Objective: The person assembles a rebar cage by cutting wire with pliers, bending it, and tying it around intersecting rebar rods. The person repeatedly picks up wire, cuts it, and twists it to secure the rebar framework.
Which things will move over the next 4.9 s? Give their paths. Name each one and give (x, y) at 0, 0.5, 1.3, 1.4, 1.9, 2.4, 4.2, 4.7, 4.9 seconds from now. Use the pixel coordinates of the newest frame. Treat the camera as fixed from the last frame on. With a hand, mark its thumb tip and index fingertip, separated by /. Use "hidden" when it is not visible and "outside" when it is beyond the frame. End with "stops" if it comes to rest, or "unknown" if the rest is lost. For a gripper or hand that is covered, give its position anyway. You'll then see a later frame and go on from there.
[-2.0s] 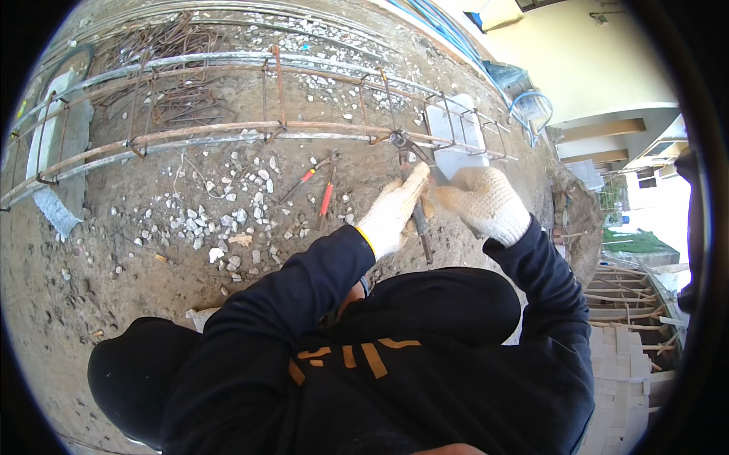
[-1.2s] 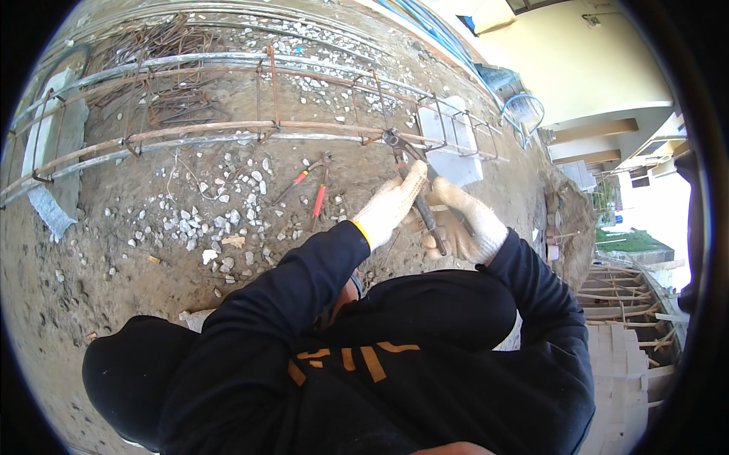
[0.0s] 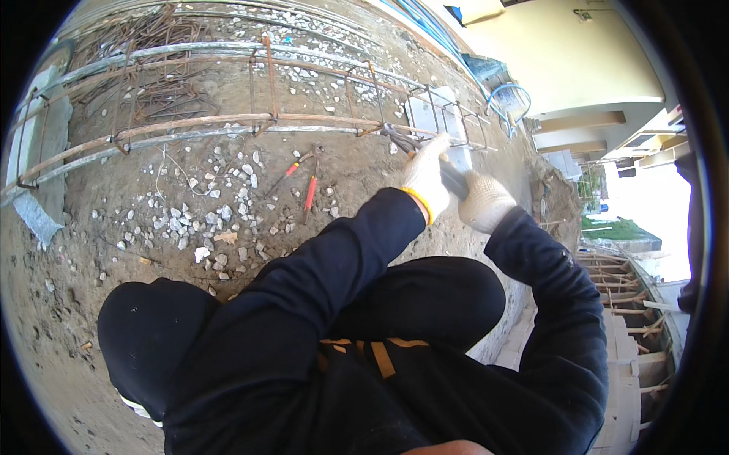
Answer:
large black-handled pincers: (428, 159) (425, 160) (386, 174) (381, 176) (362, 176) (349, 181) (403, 179) (428, 141) (434, 121)
left hand: (440, 135)/(438, 146) (434, 138)/(433, 149) (400, 176)/(402, 173) (393, 180)/(397, 178) (373, 177)/(380, 183) (367, 199)/(365, 186) (418, 199)/(396, 189) (454, 210)/(445, 201) (440, 215)/(427, 203)
right hand: (455, 194)/(465, 186) (440, 214)/(444, 220) (394, 218)/(405, 217) (391, 219)/(393, 238) (371, 217)/(366, 215) (365, 223)/(359, 216) (453, 211)/(396, 195) (486, 158)/(483, 139) (487, 117)/(473, 97)

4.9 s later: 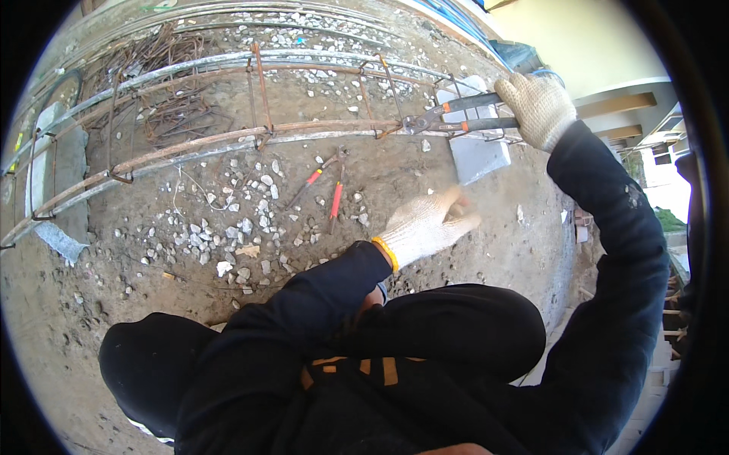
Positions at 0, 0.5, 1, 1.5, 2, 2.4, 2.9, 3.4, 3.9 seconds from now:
large black-handled pincers: (461, 115) (416, 196) (354, 208) (305, 219) (341, 204) (352, 176) (366, 176) stops
left hand: (473, 223)/(459, 208) (417, 206)/(399, 183) (404, 137)/(405, 70) (383, 107)/(360, 63) (342, 91)/(332, 53) (284, 311)/(285, 287) (255, 368)/(249, 320) (179, 366)/(165, 328) (251, 375)/(237, 348)
right hand: (520, 107)/(501, 84) (429, 247)/(430, 226) (378, 257)/(381, 254) (340, 262)/(340, 259) (329, 233)/(335, 235) (369, 207)/(379, 203) (408, 72)/(404, 48) unknown

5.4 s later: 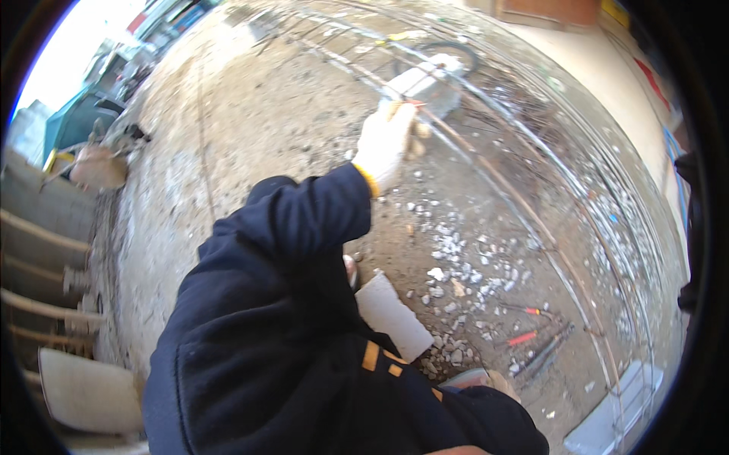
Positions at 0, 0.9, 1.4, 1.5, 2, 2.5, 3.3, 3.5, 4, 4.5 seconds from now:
large black-handled pincers: (542, 354) (542, 354) (551, 347) (551, 347) (546, 332) (555, 286) stops
short piece of tie wire: hidden (413, 223) (434, 230) (429, 225) (420, 244) (410, 254) outside hidden hidden hidden
left hand: (412, 107)/(420, 109) (439, 186)/(441, 201) (449, 218)/(442, 231) (447, 227)/(440, 236) (434, 267)/(428, 275) (431, 283)/(422, 298) outside (525, 414)/(426, 403) unknown
right hand: (472, 362)/(476, 358) (492, 361)/(496, 359) (526, 362)/(549, 364) (524, 361)/(550, 363) (536, 338)/(550, 336) (457, 354)/(486, 341) unknown

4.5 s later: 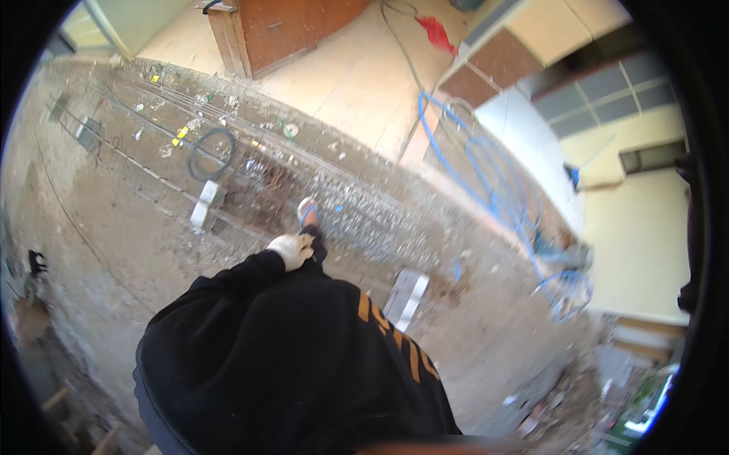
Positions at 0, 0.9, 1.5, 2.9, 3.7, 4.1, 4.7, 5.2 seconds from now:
left hand: (311, 252)/(309, 245) (273, 176)/(283, 180) (279, 142)/(291, 146) (353, 109)/(359, 113) (398, 166)/(401, 165) (390, 175)/(392, 172) (418, 200)/(419, 198) (419, 288)/(414, 291)
right hand: (363, 271)/(363, 265) (321, 116)/(320, 118) (314, 68)/(312, 72) (323, 59)/(320, 64) (340, 95)/(336, 92) (328, 111)/(325, 106) (349, 136)/(342, 128) (356, 196)/(357, 203)

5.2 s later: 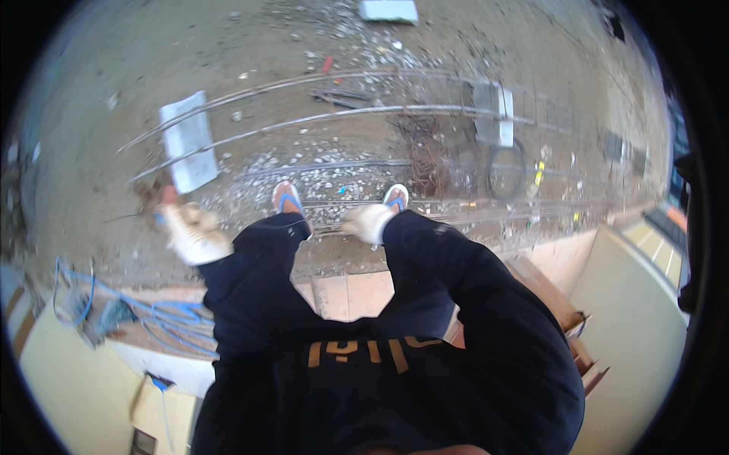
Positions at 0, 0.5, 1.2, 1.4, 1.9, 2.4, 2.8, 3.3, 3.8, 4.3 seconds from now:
coil of dark tie wire: (506, 169) (506, 169) (506, 169) (506, 169) (506, 169) (506, 169) (506, 169) (506, 168) (516, 170) (431, 182)
left hand: (171, 202)/(175, 188) (243, 153)/(236, 143) (264, 156)/(263, 145) (250, 175)/(243, 152) (352, 186)/(353, 180) (372, 196)/(374, 195) (366, 193)/(366, 194) (355, 192)/(355, 190) (383, 170)/(382, 167) (401, 174)/(407, 173)
right hand: (352, 240)/(342, 230) (465, 180)/(462, 175) (423, 191)/(435, 179) (414, 201)/(431, 184) (405, 183)/(408, 165) (390, 186)/(385, 183) (403, 182)/(402, 174) (490, 168)/(496, 163) (505, 181)/(505, 183) (406, 213)/(410, 205)

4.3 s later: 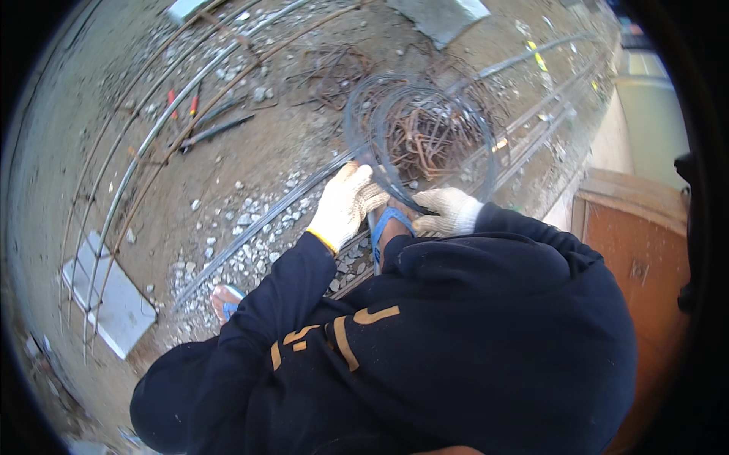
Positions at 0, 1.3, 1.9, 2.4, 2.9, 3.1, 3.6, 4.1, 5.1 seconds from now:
coil of dark tie wire: (420, 143) (423, 152) (422, 147) (421, 148) (419, 147) (423, 140) (421, 130) (437, 142) (569, 121)
left hand: (362, 165)/(372, 158) (395, 179)/(397, 173) (399, 175)/(401, 174) (401, 176)/(404, 174) (398, 181)/(402, 178) (401, 180)/(405, 184) (398, 157)/(391, 148) (363, 116)/(388, 119) unknown
right hand: (416, 225)/(415, 206) (404, 170)/(404, 174) (415, 170)/(414, 175) (415, 171)/(413, 175) (415, 175)/(411, 179) (414, 170)/(408, 173) (403, 179)/(393, 173) (400, 222)/(389, 183) (615, 137)/(618, 145)

